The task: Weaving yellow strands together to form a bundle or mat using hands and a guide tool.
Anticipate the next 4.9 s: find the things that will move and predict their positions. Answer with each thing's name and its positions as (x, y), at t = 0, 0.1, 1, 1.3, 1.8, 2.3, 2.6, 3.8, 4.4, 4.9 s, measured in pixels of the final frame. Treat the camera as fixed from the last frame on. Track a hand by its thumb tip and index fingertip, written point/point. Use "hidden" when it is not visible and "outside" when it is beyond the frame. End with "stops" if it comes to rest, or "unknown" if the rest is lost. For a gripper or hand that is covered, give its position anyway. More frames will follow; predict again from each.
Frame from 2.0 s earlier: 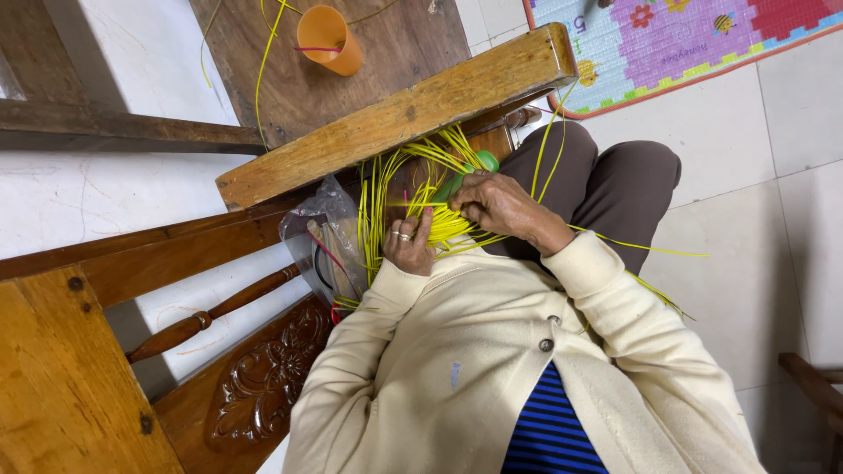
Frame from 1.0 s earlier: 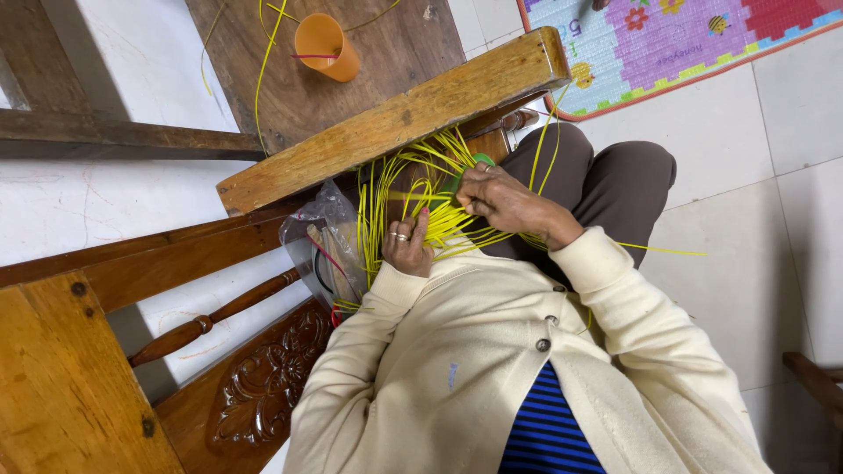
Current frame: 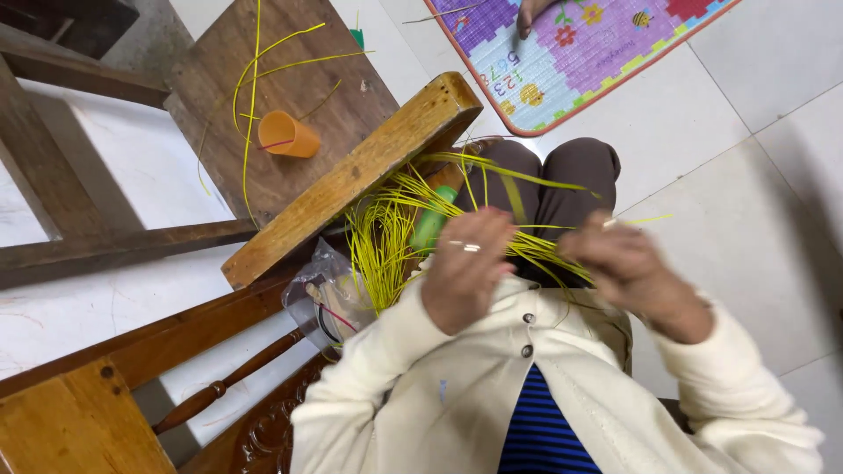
long yellow strand: (543, 226) (544, 228) (600, 169) (511, 229) (543, 211) (595, 210) (597, 156) (525, 224) (484, 242) (512, 254)
long yellow strand: (527, 178) (534, 228) (585, 174) (511, 229) (543, 211) (595, 210) (518, 191) (514, 233) (483, 250) (588, 229)
left hand: (511, 267)/(514, 230) (527, 265)/(535, 233) (381, 214)/(393, 212) (501, 233)/(506, 227) (421, 281)/(438, 273) (135, 206)/(135, 210) (504, 161)/(500, 153) (500, 272)/(510, 260) (415, 208)/(425, 210) (502, 262)/(507, 264)
right hand: (577, 252)/(556, 248) (558, 257)/(534, 257) (806, 191)/(809, 168) (528, 236)/(519, 227) (650, 169)/(646, 170) outside (636, 163)/(634, 159) (538, 263)/(533, 238) (526, 261)/(519, 262) (519, 254)/(519, 249)

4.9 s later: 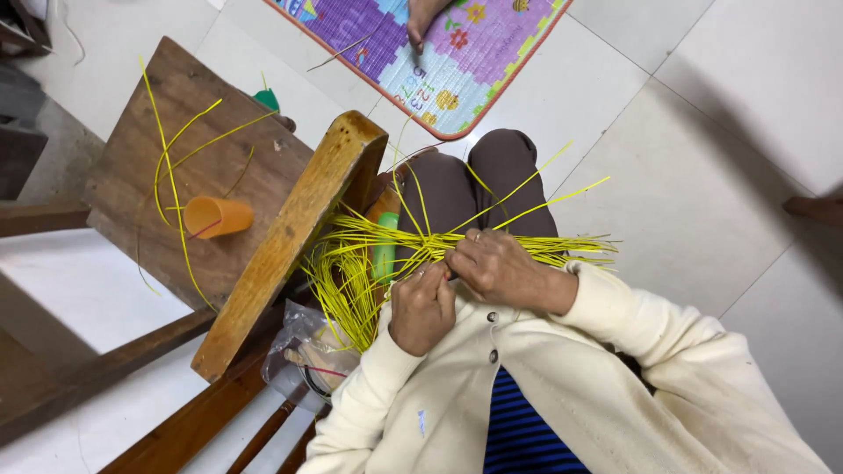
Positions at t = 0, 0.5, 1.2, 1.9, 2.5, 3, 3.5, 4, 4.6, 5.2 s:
long yellow strand: (448, 266) (483, 212) (439, 253) (492, 189) (510, 175) (631, 170) (601, 140) (563, 154) (518, 178) (471, 215)
long yellow strand: (507, 221) (477, 256) (456, 274) (420, 191) (466, 206) (409, 269) (301, 295) (164, 328) (247, 228) (268, 206)
left hand: (442, 276)/(449, 276) (357, 322)/(363, 311) (427, 277)/(435, 280) (434, 223)/(443, 221) (453, 253)/(461, 254) (382, 257)/(387, 250) (267, 295)/(298, 292) (242, 340)/(243, 333) (316, 325)/(318, 313) (362, 306)/(365, 294)
right hand: (452, 265)/(453, 259) (621, 110)/(622, 110) (455, 225)/(449, 221) (492, 145)/(492, 146) (539, 110)/(537, 112) (651, 81)/(661, 90) (622, 105)/(619, 109) (583, 121)/(580, 125) (534, 155)/(527, 159) (480, 203)/(466, 201)

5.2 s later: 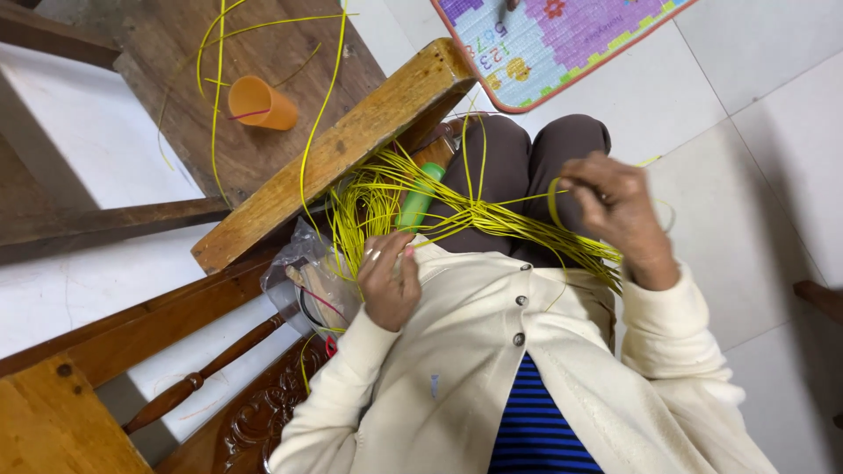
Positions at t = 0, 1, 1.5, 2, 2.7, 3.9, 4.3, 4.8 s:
long yellow strand: (555, 191) (506, 184) (556, 178) (553, 180) (557, 166) (557, 181) (555, 174) (558, 156)
left hand: (408, 247)/(415, 236) (465, 202)/(463, 205) (462, 215)/(467, 219) (466, 216)/(467, 219) (470, 216)/(466, 222) (471, 213)/(473, 216) (467, 211)/(471, 217) (474, 214)/(474, 218)
right hand: (568, 181)/(557, 175) (538, 178)/(541, 182) (488, 226)/(491, 225) (486, 224)/(487, 224) (486, 203)/(480, 210) (483, 234)/(488, 236) (480, 225)/(482, 223) (474, 195)/(477, 197)

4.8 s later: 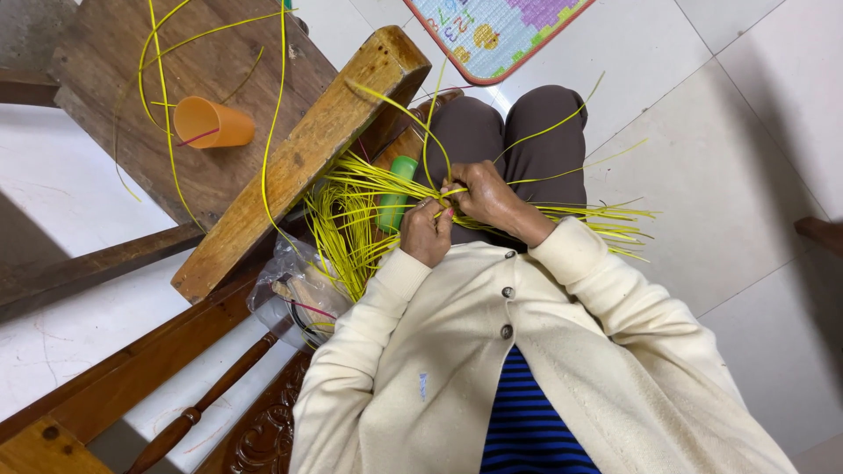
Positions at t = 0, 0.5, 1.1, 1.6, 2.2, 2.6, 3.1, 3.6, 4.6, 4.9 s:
long yellow strand: (527, 137) (508, 150) hidden hidden hidden hidden hidden hidden hidden hidden
left hand: (448, 208)/(449, 212) (442, 209)/(449, 208) (441, 201)/(447, 202) (446, 199)/(453, 195) (446, 198)/(450, 198) stops
right hand: (445, 189)/(448, 192) (454, 225)/(463, 229) (464, 214)/(457, 209) (464, 207)/(465, 197) (465, 194)/(462, 203) (456, 188)/(467, 187) (471, 209)/(472, 204) (469, 230)/(472, 226) (458, 210)/(454, 199) (442, 199)/(444, 201)

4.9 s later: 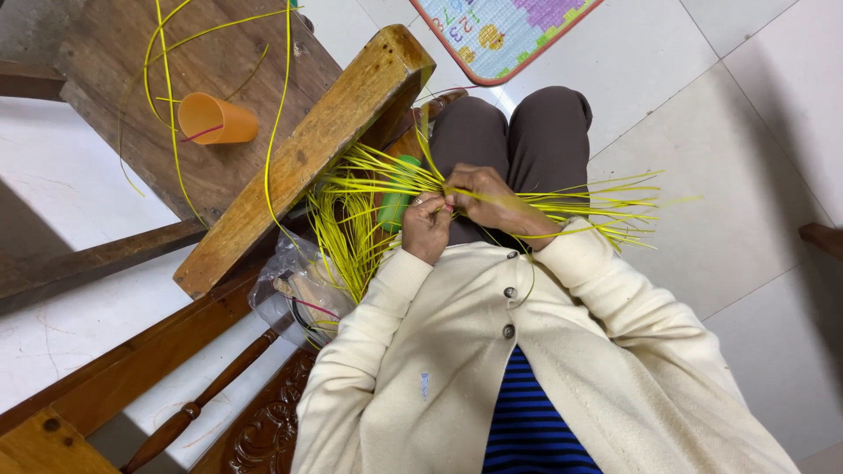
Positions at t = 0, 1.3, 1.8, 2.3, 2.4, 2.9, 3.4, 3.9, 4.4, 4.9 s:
woven bundle of yellow strands: (453, 198) (466, 206) stops
long yellow strand: (277, 125) (277, 125) (277, 125) (277, 125) (278, 122) (483, 241) (476, 243) (525, 182) (499, 192) (503, 184)
left hand: (449, 206)/(455, 204) (454, 200)/(457, 204) (451, 201)/(456, 201) (316, 231)/(284, 246) (312, 228)/(311, 235) (471, 248)/(476, 240) (472, 252)/(485, 254) (449, 283)/(464, 287) (491, 220)/(499, 222) (474, 247)/(483, 250)
right hand: (445, 199)/(448, 201) (467, 239)/(477, 195) (616, 254)/(627, 247) (707, 186)/(733, 153) (648, 195)/(667, 161) (503, 255)/(484, 248) (491, 230)/(492, 232) (627, 92)/(622, 96) (544, 197)/(519, 178) (556, 150)/(549, 142)

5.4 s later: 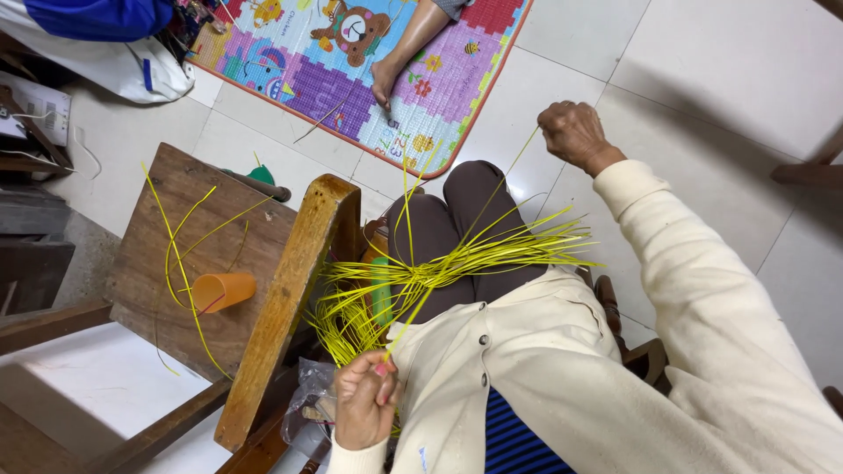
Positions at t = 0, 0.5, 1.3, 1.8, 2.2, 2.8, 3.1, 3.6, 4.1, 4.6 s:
long yellow strand: (468, 234) (425, 195) (470, 176) (413, 264) (409, 272) (414, 243) (418, 239) (427, 221) (427, 313) (405, 290)
left hand: (386, 367)/(393, 367) (416, 224)/(422, 217) (432, 303)/(413, 265) (383, 274)/(396, 261) (399, 285)/(404, 285) (390, 285)/(391, 281) (400, 277)/(400, 273) (423, 288)/(423, 286) (425, 291)/(429, 291) (403, 277)/(408, 283)
right hand: (551, 123)/(554, 130) (423, 179)/(420, 175) (480, 142)/(481, 149) (407, 267)/(409, 268) (407, 277)/(405, 275) (413, 267)/(409, 268) (414, 268)/(409, 269) (445, 298)/(431, 285) (435, 313)/(439, 323) (412, 301)/(396, 283)

